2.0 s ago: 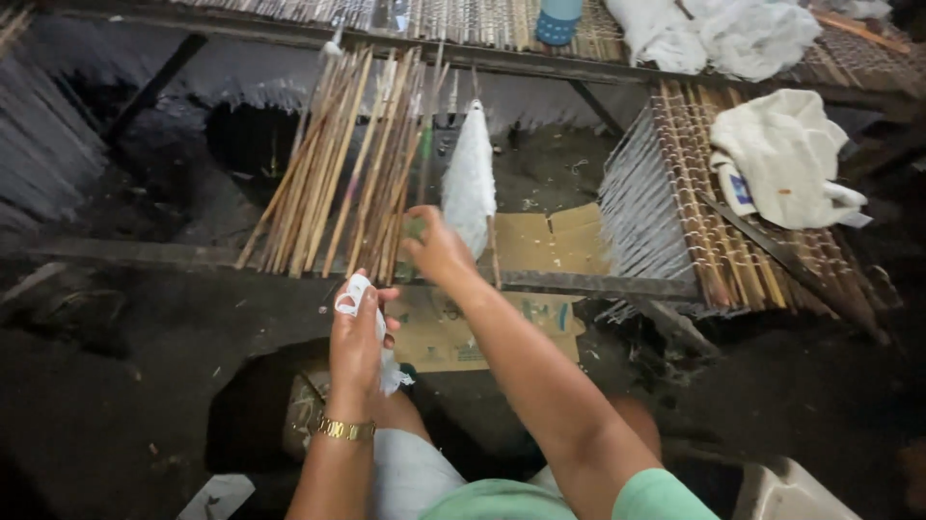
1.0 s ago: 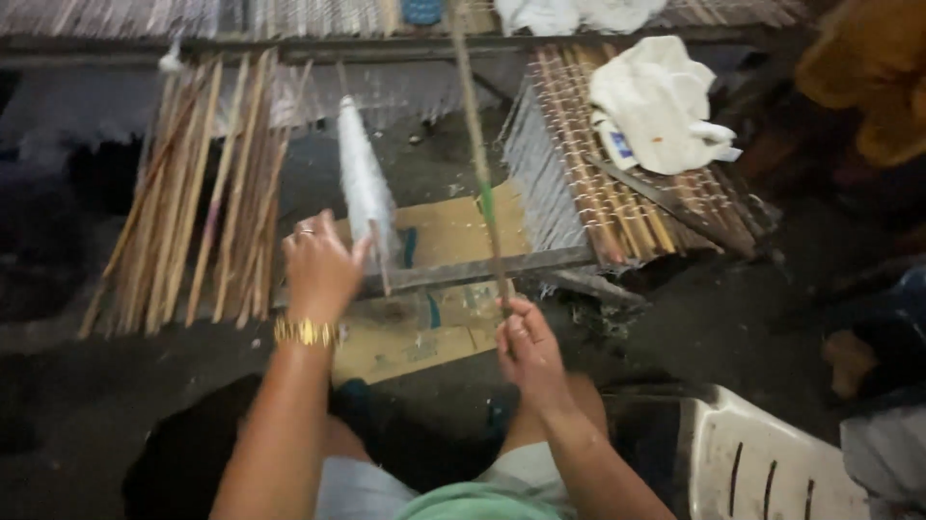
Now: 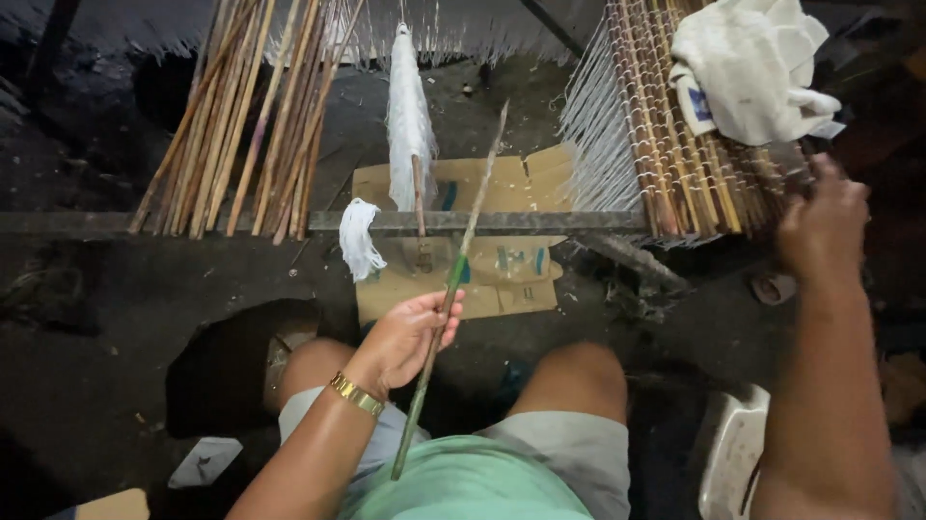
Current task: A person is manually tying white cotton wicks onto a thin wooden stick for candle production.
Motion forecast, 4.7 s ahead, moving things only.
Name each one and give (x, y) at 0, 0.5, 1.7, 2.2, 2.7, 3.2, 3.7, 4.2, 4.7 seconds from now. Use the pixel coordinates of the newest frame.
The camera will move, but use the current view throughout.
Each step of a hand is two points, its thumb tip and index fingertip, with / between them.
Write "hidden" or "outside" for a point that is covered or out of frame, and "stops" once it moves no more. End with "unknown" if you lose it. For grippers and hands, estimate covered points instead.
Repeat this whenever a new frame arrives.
thin wooden stick with green wax: (454, 283) (460, 286) (458, 308) (459, 308) (459, 309) (459, 306) (458, 306) (452, 312) (452, 313)
knife with wooden handle: (793, 170) (532, 331) (557, 281) (517, 342) (552, 289) (541, 316) (524, 333) (582, 273) (538, 338)
left hand: (448, 314)/(466, 296) (444, 319)/(455, 303) (436, 352)/(446, 334) (440, 350)/(445, 334) (436, 345)/(448, 336) (437, 341)/(453, 335) (435, 342)/(442, 328) (427, 342)/(454, 333) (435, 348)/(450, 333)
right hand: (798, 202)/(819, 158) (564, 371)/(542, 325) (582, 305)/(575, 281) (537, 369)/(527, 349) (576, 316)/(562, 288) (570, 354)/(577, 338) (546, 348)/(543, 342) (598, 292)/(596, 266) (543, 346)/(560, 381)

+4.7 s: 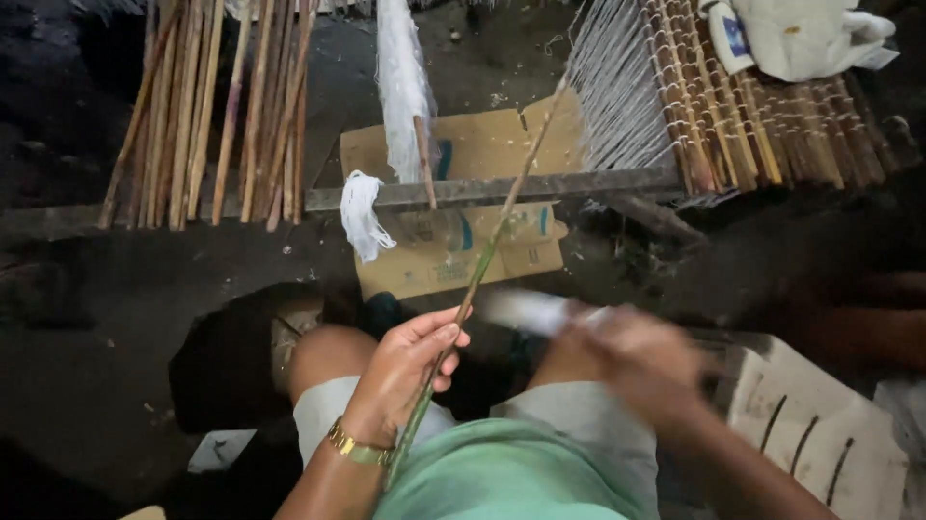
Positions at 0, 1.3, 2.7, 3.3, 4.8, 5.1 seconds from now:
thin wooden stick with green wax: (472, 292) (472, 296) (483, 293) (476, 310) (469, 336) (470, 334)
knife with wooden handle: (576, 318) (602, 262) (574, 289) (611, 241) (638, 222) (620, 241)
left hand: (456, 331)/(471, 312) (457, 325)/(467, 313) (472, 349)/(467, 337) (457, 342)/(469, 341) (457, 352)/(474, 373) (457, 346)/(477, 370)
right hand: (571, 320)/(588, 353) (615, 297)/(613, 273) (576, 286)/(607, 319) (622, 274)/(616, 232) (643, 245)/(642, 212) (628, 259)/(619, 230)

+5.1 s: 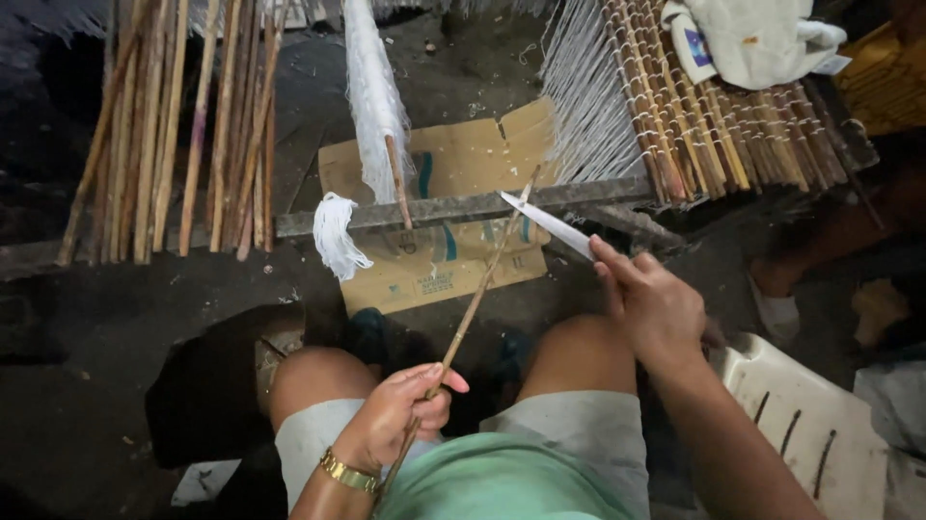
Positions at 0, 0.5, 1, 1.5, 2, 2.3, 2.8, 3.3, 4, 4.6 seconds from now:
thin wooden stick with green wax: (451, 351) (443, 342) (450, 346) (453, 349) (447, 349) (433, 334) (298, 293) (362, 346) (382, 363) (390, 362)
knife with wooden handle: (596, 251) (600, 283) (605, 233) (529, 333) (559, 301) (598, 259) (560, 269) (544, 296) (603, 264) (590, 256)
left hand: (439, 365)/(461, 388) (428, 359)/(457, 377) (436, 365)/(458, 387) (445, 370)/(465, 364) (440, 369)/(456, 353) (433, 329)/(453, 326) (332, 262)/(327, 278) (368, 330)/(372, 346) (382, 352)/(392, 376) (396, 357)/(418, 383)
right hand: (604, 269)/(594, 240) (607, 309)/(601, 275) (611, 252)/(605, 222) (539, 346)/(522, 319) (568, 330)/(552, 296) (607, 278)/(603, 249) (570, 301)/(565, 258) (562, 323)/(544, 285) (610, 290)/(596, 255) (606, 285)/(590, 251)

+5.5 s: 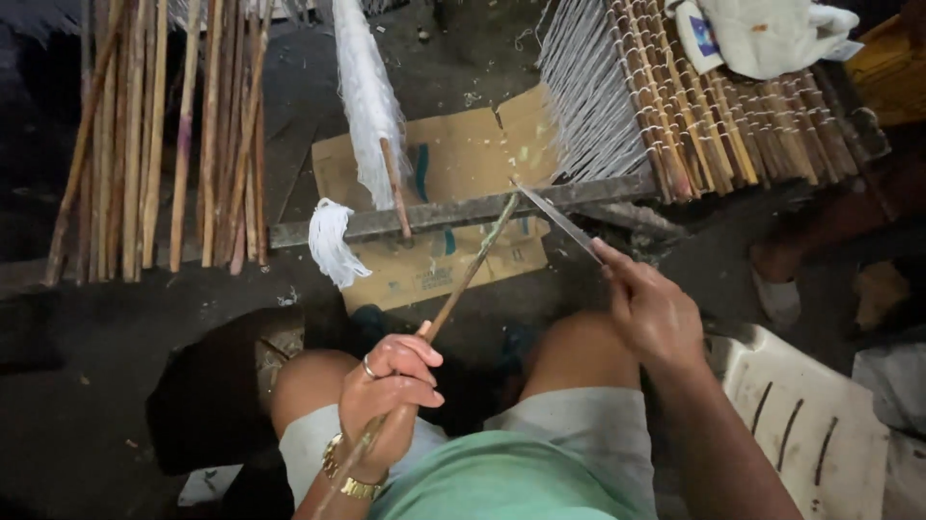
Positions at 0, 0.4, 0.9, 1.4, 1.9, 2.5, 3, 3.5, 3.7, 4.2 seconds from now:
thin wooden stick with green wax: (401, 376) (407, 389) (399, 379) (386, 372) (382, 376) (406, 375) (400, 386) (371, 351) (368, 355) (365, 360)
knife with wooden handle: (596, 253) (566, 288) (584, 252) (542, 295) (593, 250) (573, 264) (574, 254) (531, 292) (582, 243) (546, 279)
left hand: (429, 385)/(443, 404) (444, 386)/(453, 408) (417, 390)/(441, 412) (403, 372)/(422, 406) (394, 390)/(422, 409) (440, 383)/(440, 406) (436, 396)/(430, 417) (379, 345)/(388, 318) (366, 355)/(381, 334) (377, 359)/(388, 332)
right hand: (616, 278)/(597, 240) (597, 319)/(569, 278) (606, 283)/(586, 248) (542, 293)/(576, 345) (607, 276)/(594, 243) (586, 293)/(573, 256) (598, 282)/(572, 244) (556, 328)/(525, 289) (593, 265)/(580, 236) (568, 320)/(540, 283)

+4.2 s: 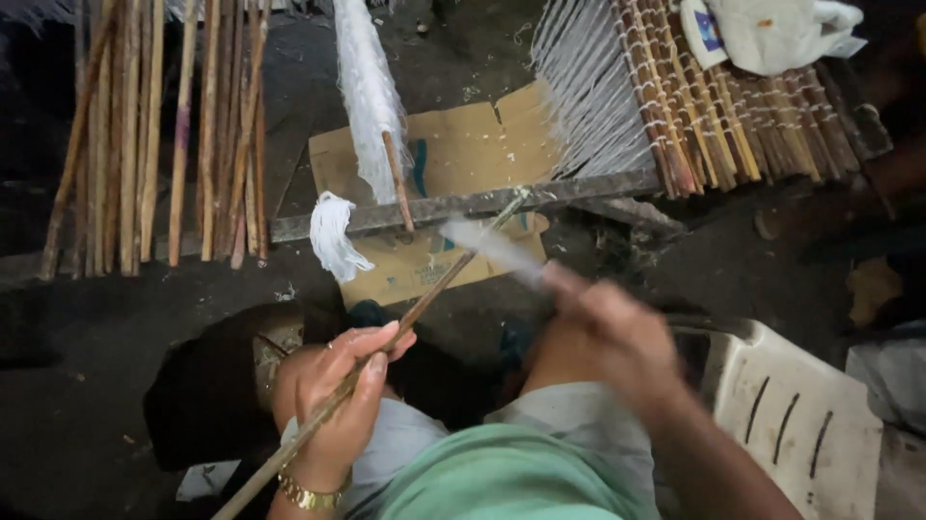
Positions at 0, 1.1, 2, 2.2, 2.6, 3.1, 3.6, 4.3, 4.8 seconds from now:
thin wooden stick with green wax: (370, 358) (407, 365) (396, 360) (388, 359) (386, 359) (412, 372) (394, 363) (261, 356) (579, 140)
small bundle of white cotton wicks: (334, 237) (334, 237) (334, 237) (334, 237) (334, 237) (334, 237) (334, 237) (334, 237) (347, 258)
knife with wooden handle: (550, 277) (581, 261) (568, 269) (582, 252) (562, 264) (568, 279) (610, 247) (754, 100) (772, 117)
left hand: (382, 357)/(393, 331) (417, 373)/(438, 347) (402, 357)/(424, 332) (406, 353)/(423, 327) (401, 350)/(420, 325) (417, 370)/(448, 365) (408, 363)/(429, 352) (428, 334)/(447, 347) (378, 167)/(330, 156)
right hand: (572, 318)/(544, 281) (603, 299)/(584, 258) (591, 321)/(570, 273) (600, 280)/(581, 240) (579, 310)/(565, 268) (592, 329)/(568, 282) (622, 270)/(605, 235) (744, 125)/(755, 89) (648, 310)/(628, 323)

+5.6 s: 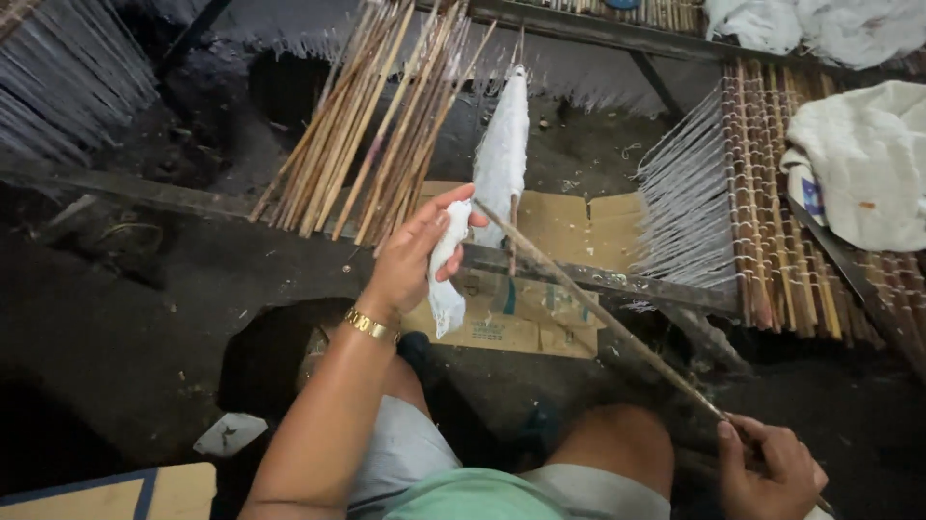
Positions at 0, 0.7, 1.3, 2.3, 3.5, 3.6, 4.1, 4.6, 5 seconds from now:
thin wooden stick with green wax: (644, 351) (628, 362) (620, 366) (610, 349) (607, 348) (604, 334) (580, 314) stops
small bundle of white cotton wicks: (446, 267) (438, 272) (447, 270) (494, 270) (584, 338) (548, 341) (591, 340) (590, 347) (591, 335)
left hand: (447, 215)/(471, 189) (441, 212)/(479, 205) (439, 221)/(468, 195) (496, 245)/(493, 213) (531, 301)/(544, 299) (499, 285)/(515, 284) (584, 339)/(584, 332) (566, 317)/(571, 309) (556, 314)/(559, 305)
right hand: (726, 423)/(731, 419) (719, 425)/(721, 425) (684, 426)/(682, 421) (690, 422)/(677, 407) (588, 355)/(593, 319) (602, 351)/(597, 324) (637, 324)/(619, 327) (595, 325)/(611, 311) (590, 331)/(589, 321)

